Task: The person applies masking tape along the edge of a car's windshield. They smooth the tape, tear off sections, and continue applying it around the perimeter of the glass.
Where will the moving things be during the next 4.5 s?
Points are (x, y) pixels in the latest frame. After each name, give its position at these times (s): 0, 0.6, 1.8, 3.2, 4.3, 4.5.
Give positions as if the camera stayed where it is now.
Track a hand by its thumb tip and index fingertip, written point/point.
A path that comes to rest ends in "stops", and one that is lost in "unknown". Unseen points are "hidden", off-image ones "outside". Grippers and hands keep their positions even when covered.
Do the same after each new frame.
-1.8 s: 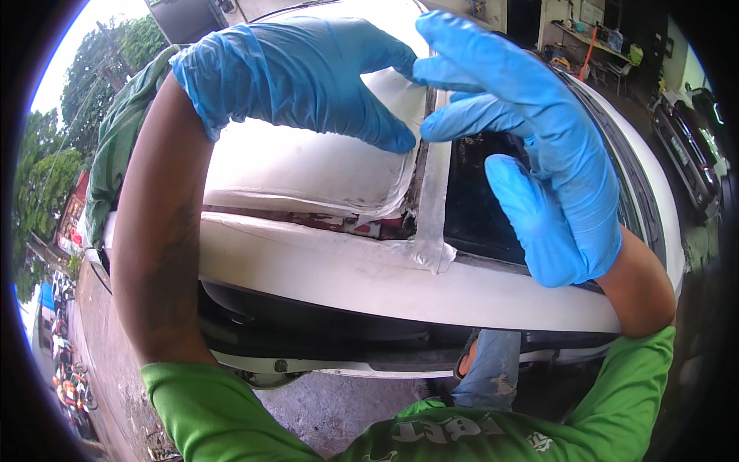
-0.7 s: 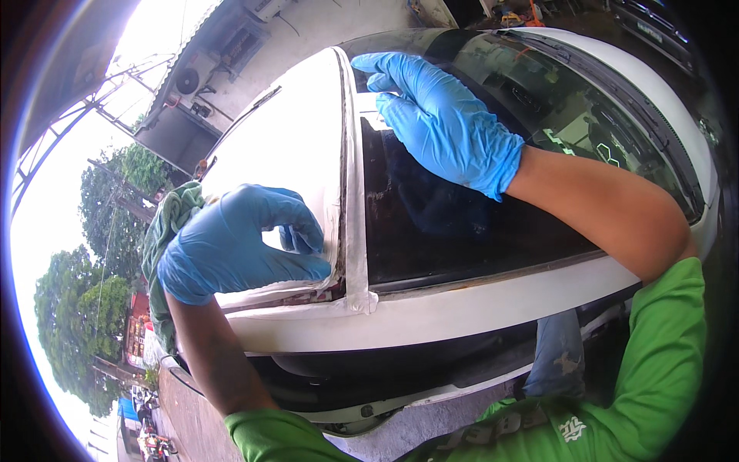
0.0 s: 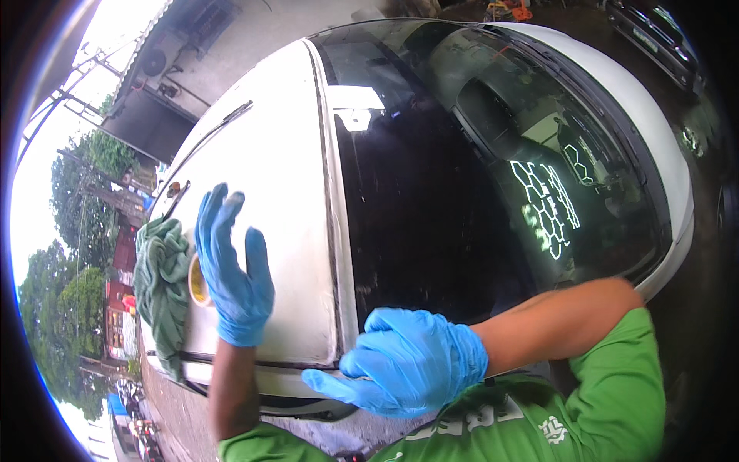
small metal cutter blade: hidden hidden hidden (285, 341) (352, 404) (354, 405)
strip of masking tape: (331, 362) (331, 362) (331, 362) (331, 362) (357, 377) (357, 374)
left hand: (246, 228)/(233, 196) (219, 255)/(197, 235) (237, 252)/(222, 240) (287, 327)/(276, 308) (366, 407)/(358, 388) (369, 406)/(360, 387)
right hand: (354, 384)/(320, 372) (388, 383)/(350, 353) (321, 308)/(301, 335) (365, 218)/(331, 244) (376, 202)/(336, 230) (374, 203)/(335, 232)

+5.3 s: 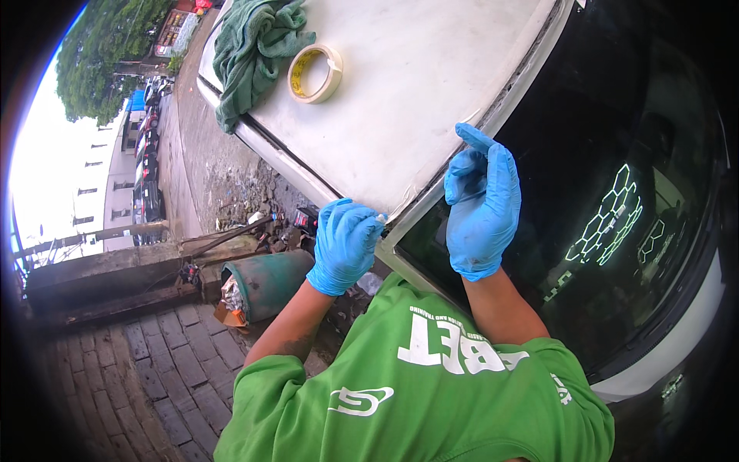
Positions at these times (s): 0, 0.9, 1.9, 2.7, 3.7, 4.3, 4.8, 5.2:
small metal cutter blade: (380, 218) (375, 221) (397, 213) (397, 218) (384, 231) (381, 231) (373, 221) (372, 229)
strip of masking tape: (391, 215) (393, 212) (403, 203) (403, 205) (393, 217) (388, 219) (378, 222) (377, 223)
left hand: (379, 225)/(380, 216) (379, 227)/(378, 221) (399, 219)/(398, 216) (390, 230)/(395, 221) (377, 251)/(393, 231) (378, 250)/(384, 224) (372, 245)/(374, 217) (373, 247)/(370, 222)
right hand: (505, 148)/(464, 130) (495, 146)/(459, 130) (501, 147)/(465, 129) (495, 146)/(461, 129) (408, 205)/(415, 123) (415, 197)/(411, 129) (412, 201)/(411, 127) (409, 202)/(408, 128)

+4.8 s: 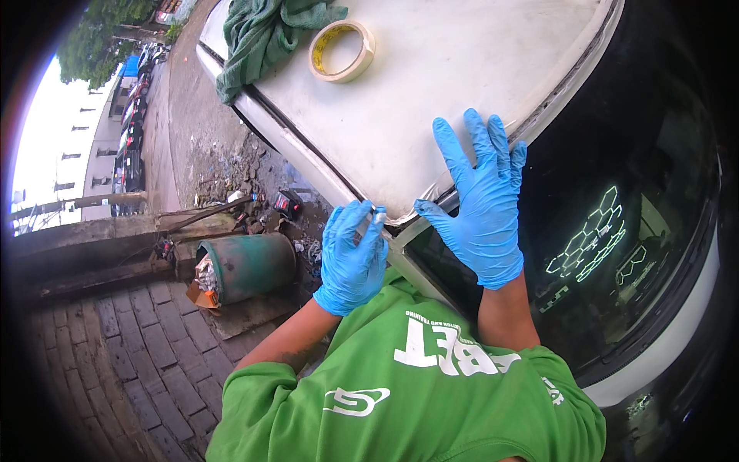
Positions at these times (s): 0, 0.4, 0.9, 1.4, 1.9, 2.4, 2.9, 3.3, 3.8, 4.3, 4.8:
small metal cutter blade: (379, 217) (376, 225) (336, 166) hidden hidden hidden (386, 240) (383, 228) (379, 213) (411, 218) hidden
strip of masking tape: (395, 221) (394, 222) (387, 219) (387, 219) (409, 200) (402, 200) (401, 209) (429, 195) (414, 199) (424, 203) (331, 214)
left hand: (374, 241)/(382, 213) (374, 243)/(377, 218) (375, 210)/(340, 156) (399, 205)/(408, 183) (407, 228)/(411, 214) (397, 236)/(400, 215) (392, 242)/(393, 217) (426, 200)/(420, 197) (405, 195)/(402, 192) (419, 240)/(427, 224) (423, 346)/(405, 287)
right hand: (427, 201)/(441, 125) (424, 202)/(439, 126) (432, 177)/(466, 120) (527, 187)/(548, 158) (493, 180)/(479, 155) (453, 181)/(426, 169) (450, 194)/(445, 187) (451, 195)/(448, 191) (451, 199)/(447, 197) (451, 200)/(436, 189) (451, 201)/(436, 188)

